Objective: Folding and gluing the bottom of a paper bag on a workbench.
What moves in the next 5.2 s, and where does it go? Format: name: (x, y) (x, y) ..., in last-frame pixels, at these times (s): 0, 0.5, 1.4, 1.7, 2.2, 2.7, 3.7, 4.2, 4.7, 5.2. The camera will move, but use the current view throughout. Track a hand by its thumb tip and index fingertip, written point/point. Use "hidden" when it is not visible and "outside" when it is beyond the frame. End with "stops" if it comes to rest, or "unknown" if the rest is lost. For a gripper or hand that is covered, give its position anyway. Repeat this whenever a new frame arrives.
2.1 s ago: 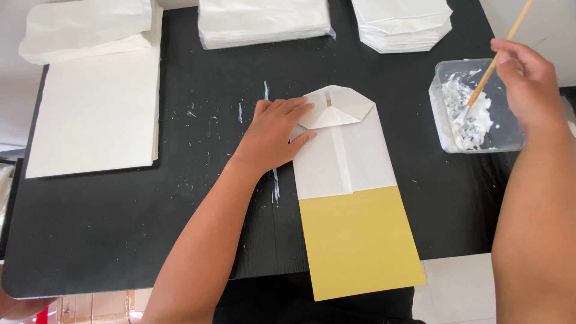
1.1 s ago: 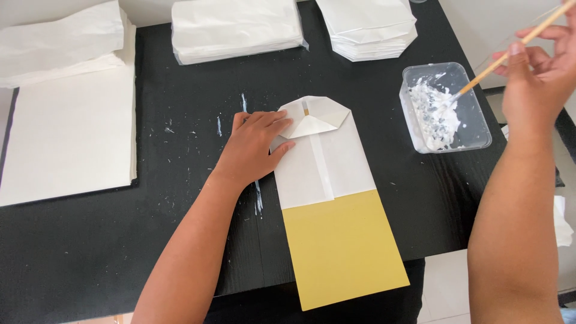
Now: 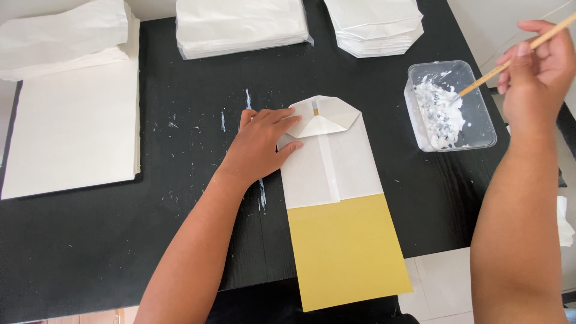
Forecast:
white and yellow paper bag: (337, 202) (337, 201) (337, 202) (337, 202) (337, 202) (336, 202) (350, 231) stops
wooden glue brush: (518, 56) (520, 64) (514, 63) (521, 60) (489, 58) (523, 59) (502, 62) (448, 71) (429, 80) (394, 93)
left hand: (297, 144)/(298, 121) (297, 144)/(297, 121) (297, 144)/(298, 123) (297, 144)/(298, 122) (298, 144)/(298, 121) (297, 144)/(298, 121) (338, 168)/(335, 138) (350, 173)/(338, 131) (351, 175)/(338, 131) (357, 179)/(343, 134)
right hand: (522, 39)/(523, 27) (542, 39)/(540, 26) (518, 47)/(503, 44) (520, 41)/(515, 44) (480, 55)/(467, 61) (531, 37)/(527, 43) (535, 47)/(526, 41) (461, 58)/(461, 52) (426, 71)/(431, 60) (369, 94)/(371, 85)

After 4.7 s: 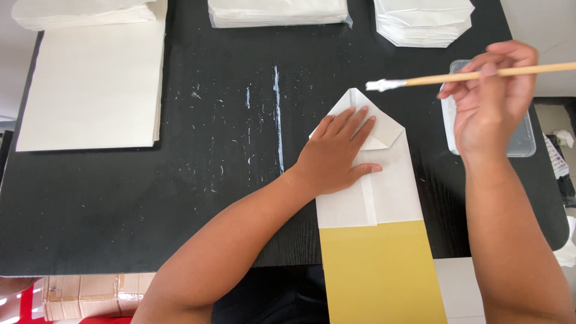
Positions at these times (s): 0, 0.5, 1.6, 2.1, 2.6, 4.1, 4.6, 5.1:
wooden glue brush: (486, 74) (448, 83) (442, 90) (450, 83) (454, 81) (461, 82) (457, 85) (467, 84)
right hand: (485, 63)/(492, 52) (418, 82)/(422, 72) (406, 88)/(411, 80) (413, 81)/(418, 74) (425, 75)/(431, 65) (424, 76)/(429, 71) (411, 84)/(415, 77) (437, 74)/(443, 67)

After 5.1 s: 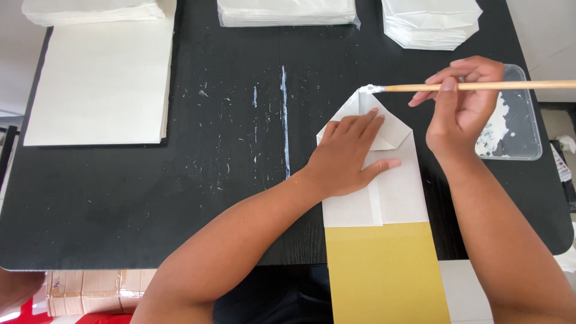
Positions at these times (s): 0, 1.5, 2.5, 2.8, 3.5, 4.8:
wooden glue brush: (477, 86) (469, 98) (455, 98) (463, 93) (474, 84) (480, 88)
right hand: (448, 76)/(454, 69) (418, 90)/(424, 78) (410, 98)/(410, 86) (418, 88)/(423, 79) (431, 79)/(436, 69) (435, 82)/(441, 75)

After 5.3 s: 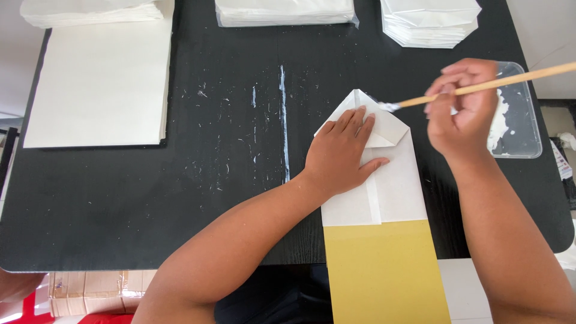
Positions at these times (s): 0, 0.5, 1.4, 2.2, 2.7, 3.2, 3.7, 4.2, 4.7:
white and yellow paper bag: (375, 220) (376, 219) (375, 219) (374, 220) (375, 220) (375, 219) (374, 220) (369, 236) (367, 243)
wooden glue brush: (486, 86) (451, 75) (462, 80) (482, 92) (490, 88) (542, 84) (525, 53) stops
left hand: (385, 160)/(371, 117) (388, 164)/(373, 128) (387, 162)/(371, 120) (386, 162)/(369, 116) (387, 161)/(369, 117) (386, 160)/(371, 118) (356, 131)/(348, 102) (356, 148)/(337, 100) (358, 141)/(354, 92)
right hand: (449, 82)/(450, 75) (409, 76)/(419, 77) (416, 77)/(425, 73) (436, 82)/(446, 79) (438, 86)/(444, 83) (568, 58)/(564, 60) (393, 120)/(408, 83) (362, 162)/(385, 114) (355, 168)/(369, 100)

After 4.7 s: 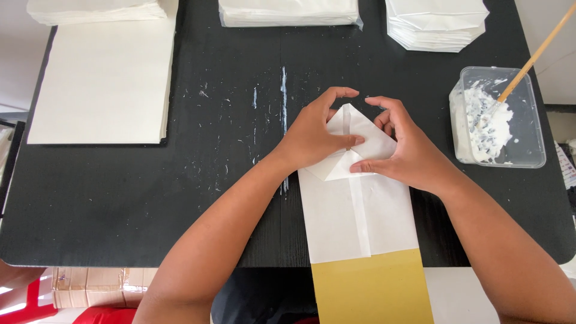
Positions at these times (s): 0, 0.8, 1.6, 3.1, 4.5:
left hand: (357, 145)/(355, 95) (338, 140)/(365, 100) (341, 153)/(365, 140) (351, 125)/(359, 109) (350, 132)/(369, 105)
right hand: (354, 171)/(370, 103) (358, 159)/(373, 104) (364, 156)/(373, 108) (387, 124)/(383, 105) (381, 129)/(379, 103)

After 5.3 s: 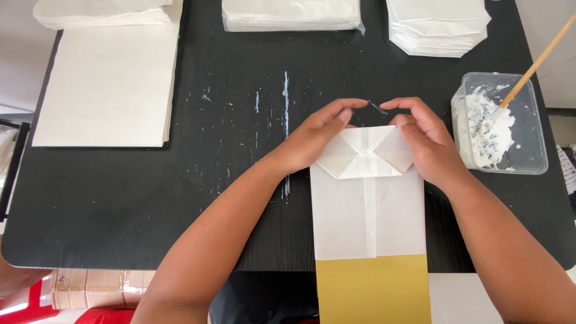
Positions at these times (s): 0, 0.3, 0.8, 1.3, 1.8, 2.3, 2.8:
white and yellow paper bag: (371, 251) (371, 250) (357, 213) stops
left hand: (345, 112)/(363, 102) (348, 121)/(360, 103) (356, 111)/(351, 91) (347, 100)/(351, 101) (362, 129)/(359, 110) (348, 107)/(359, 102) (326, 95)/(347, 98)
right hand: (402, 125)/(386, 108) (385, 138)/(380, 108) (396, 106)/(389, 91) (384, 114)/(385, 93) (378, 127)/(383, 90) (403, 112)/(387, 93) (376, 143)/(381, 94)

